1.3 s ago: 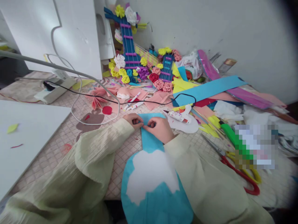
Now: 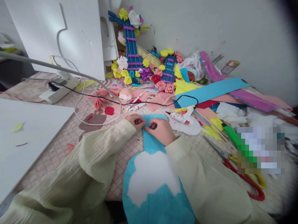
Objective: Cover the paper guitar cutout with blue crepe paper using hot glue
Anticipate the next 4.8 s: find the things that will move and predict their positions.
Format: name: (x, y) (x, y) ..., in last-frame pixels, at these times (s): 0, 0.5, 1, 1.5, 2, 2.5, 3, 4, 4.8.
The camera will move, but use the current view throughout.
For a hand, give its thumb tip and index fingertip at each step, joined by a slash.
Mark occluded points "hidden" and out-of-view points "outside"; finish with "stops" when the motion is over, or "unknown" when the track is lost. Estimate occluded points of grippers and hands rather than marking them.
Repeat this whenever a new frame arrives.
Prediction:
thin wooden stick: hidden hidden hidden hidden hidden (246, 134) (166, 128) (160, 129) (160, 129)
left hand: (144, 123)/(144, 123) (144, 124)/(144, 123) (144, 124)/(144, 124) (144, 123)/(144, 123) (143, 121)/(143, 119) stops
right hand: (146, 128)/(150, 129) (146, 126)/(150, 129) (146, 127)/(150, 129) (147, 124)/(151, 127) (232, 135)/(230, 136) (242, 136)/(236, 137) (177, 132)/(172, 131) (172, 131)/(167, 131) (173, 132)/(167, 131)

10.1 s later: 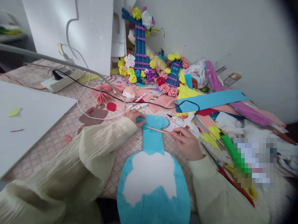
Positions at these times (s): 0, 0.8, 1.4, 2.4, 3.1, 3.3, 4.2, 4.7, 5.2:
thin wooden stick: (161, 131) (159, 130) (160, 130) (164, 133) (215, 128) hidden hidden hidden hidden
white hot glue gun: (181, 121) (181, 121) (181, 121) (181, 121) (181, 121) (181, 121) (193, 118) (181, 131) (168, 135)
left hand: (144, 122)/(144, 118) (145, 122)/(144, 118) (145, 122)/(143, 118) (144, 122)/(143, 118) (139, 115)/(142, 113) (139, 117)/(142, 115) (145, 126)/(144, 125) stops
right hand: (174, 136)/(167, 134) (172, 136)/(167, 134) (174, 136)/(167, 135) (179, 138)/(174, 137) (220, 130)/(213, 125) (199, 122)/(190, 117) (196, 119)/(191, 112) (179, 132)/(178, 132) (168, 139)/(168, 135)

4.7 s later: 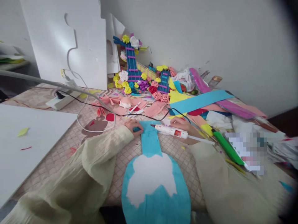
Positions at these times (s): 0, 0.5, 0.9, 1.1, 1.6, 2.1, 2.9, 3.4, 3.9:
white hot glue gun: (172, 131) (163, 137) (160, 137) stops
right hand: (172, 133)/(171, 133) (163, 140)/(164, 137) (161, 139)/(164, 137) (160, 137)/(164, 136) stops

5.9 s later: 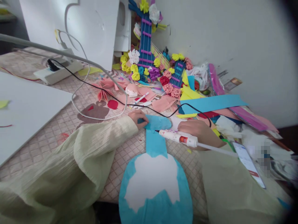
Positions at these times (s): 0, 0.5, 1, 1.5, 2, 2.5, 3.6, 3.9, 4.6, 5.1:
thin wooden stick: hidden hidden hidden hidden (202, 131) (165, 129) (165, 132) stops
white hot glue gun: (179, 138) (185, 124) (181, 120) stops
right hand: (179, 137)/(183, 138) (190, 122)/(184, 118) (210, 121)/(202, 117) (216, 145)/(213, 145) (215, 139)/(208, 135) (179, 133)/(173, 131) (179, 134)/(173, 135) (180, 135)/(173, 136) (179, 137)/(174, 136) (180, 138)/(174, 137)

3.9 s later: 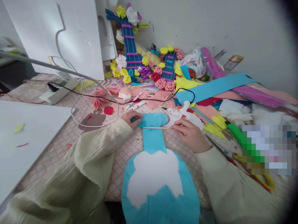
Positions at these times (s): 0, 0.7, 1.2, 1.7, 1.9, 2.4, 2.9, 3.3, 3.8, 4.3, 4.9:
right hand: (175, 128)/(170, 130) (175, 130)/(169, 131) (176, 131)/(170, 131) (180, 130)/(170, 129) (182, 130)/(171, 130) (180, 131)/(170, 130) (180, 130)/(170, 130) (177, 130)/(168, 130) (175, 129)/(168, 129) (176, 130)/(168, 130) (178, 131)/(171, 132)

